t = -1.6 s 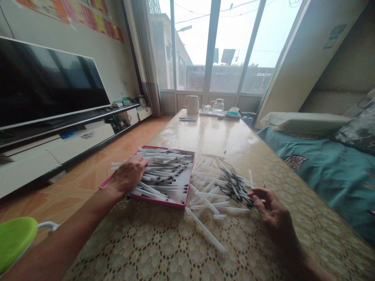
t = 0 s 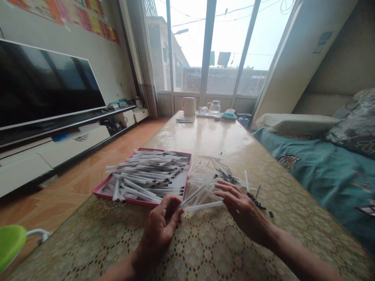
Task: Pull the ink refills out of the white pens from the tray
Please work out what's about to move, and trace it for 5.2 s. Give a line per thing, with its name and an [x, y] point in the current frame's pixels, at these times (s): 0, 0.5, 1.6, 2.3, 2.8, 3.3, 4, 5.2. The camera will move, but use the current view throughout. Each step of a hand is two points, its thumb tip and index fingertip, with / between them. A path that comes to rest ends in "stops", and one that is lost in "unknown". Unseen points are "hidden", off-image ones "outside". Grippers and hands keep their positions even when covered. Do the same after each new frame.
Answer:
white pen barrel: [204, 206] [216, 237] stops
white pen: [195, 194] [207, 225] [227, 204] [208, 220] [205, 215] stops
left hand: [184, 211]/[183, 209] [194, 229]/[198, 231] [187, 213]/[192, 210] [206, 219]/[203, 218] [199, 213]/[196, 213] stops
right hand: [226, 200]/[215, 196] [229, 230]/[219, 218] [235, 209]/[239, 217] [222, 228]/[221, 229] [229, 217]/[235, 234] [231, 215]/[234, 232] [230, 217]/[231, 228] [232, 211]/[234, 213]

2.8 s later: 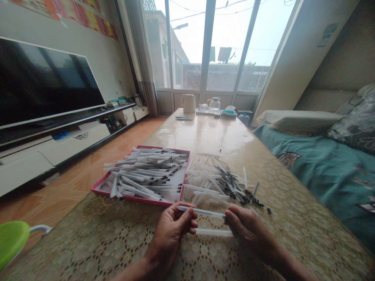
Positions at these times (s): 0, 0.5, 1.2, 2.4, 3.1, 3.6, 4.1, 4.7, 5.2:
white pen: [203, 212] [202, 211] [202, 211] [202, 210] [200, 205] [203, 229] stops
white pen: hidden hidden hidden hidden hidden hidden hidden [197, 210] [210, 208]
thin ink refill: hidden hidden hidden hidden [248, 178] [236, 181] [236, 183] hidden hidden
left hand: [195, 210]/[193, 210] [195, 208]/[192, 209] [195, 209]/[193, 209] [194, 209]/[191, 208] [196, 210]/[192, 195] [210, 259]/[216, 245] [159, 174]/[164, 179] [198, 213]/[202, 213] [193, 210]/[196, 205]
right hand: [226, 214]/[232, 231] [228, 212]/[231, 229] [227, 214]/[228, 225] [229, 209]/[231, 210] [267, 180]/[269, 183] [252, 189]/[251, 186] [249, 191]/[248, 189] [228, 219]/[223, 210] [230, 214]/[227, 211]

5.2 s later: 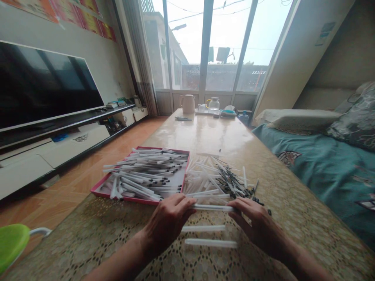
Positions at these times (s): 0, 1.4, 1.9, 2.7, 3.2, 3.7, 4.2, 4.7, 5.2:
white pen: [210, 208] [218, 213] [201, 209] stops
left hand: [193, 210]/[196, 205] [197, 210]/[197, 198] [192, 207]/[191, 207] stops
right hand: [230, 213]/[227, 210] [223, 218]/[225, 225] [231, 211]/[234, 229] [228, 211]/[231, 228] [226, 215]/[225, 217] [226, 215]/[228, 227] [225, 216]/[223, 216] [227, 214]/[227, 224] [226, 211]/[228, 214]

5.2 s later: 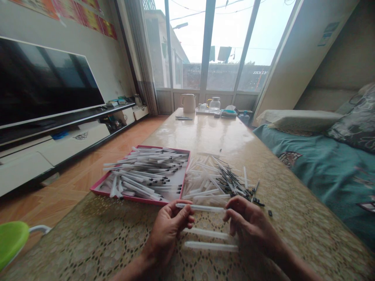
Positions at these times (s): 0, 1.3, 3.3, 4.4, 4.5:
white pen: hidden hidden [149, 191] [157, 189] [160, 188]
left hand: [192, 207]/[191, 206] [199, 211]/[193, 191] [144, 189]/[148, 189] [161, 186]/[165, 186] [164, 187]/[167, 185]
right hand: [227, 212]/[229, 214] [261, 180]/[263, 183] [206, 198]/[206, 199] [214, 200]/[208, 193] [214, 201]/[208, 193]

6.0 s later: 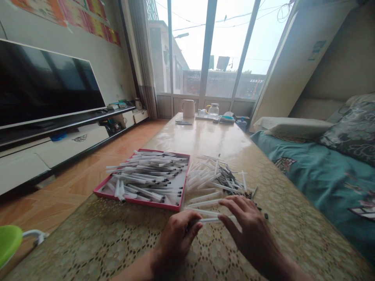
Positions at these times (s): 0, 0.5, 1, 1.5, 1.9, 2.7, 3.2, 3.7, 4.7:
white pen: [209, 220] [207, 240] [223, 205] [205, 225] [201, 211] stops
left hand: [202, 225]/[202, 228] [206, 242]/[199, 246] [194, 204]/[194, 191] [206, 223]/[207, 221] [193, 209]/[192, 207] stops
right hand: [226, 213]/[226, 210] [211, 242]/[220, 251] [227, 210]/[225, 214] [212, 229]/[213, 237] [227, 215]/[227, 230] [224, 218]/[223, 225] [226, 216]/[227, 231] [224, 218]/[223, 222] [225, 217]/[224, 224]

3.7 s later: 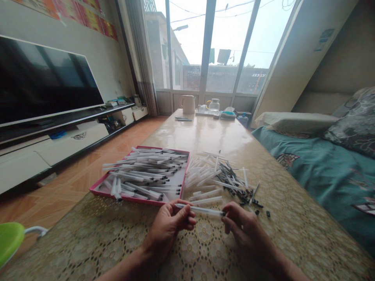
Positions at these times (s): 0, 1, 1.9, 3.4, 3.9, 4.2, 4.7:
white pen: hidden hidden hidden hidden [144, 173] [172, 167] [214, 227]
left hand: [191, 207]/[190, 208] [192, 207]/[190, 208] [193, 208]/[192, 207] [136, 180]/[140, 180] [140, 172]/[145, 174] [162, 172]/[155, 169] [208, 225]/[206, 222]
right hand: [224, 217]/[223, 220] [225, 216]/[224, 223] [228, 214]/[227, 221] [246, 197]/[245, 201] [245, 197]/[243, 200] [243, 200]/[241, 204] [226, 229]/[224, 224]

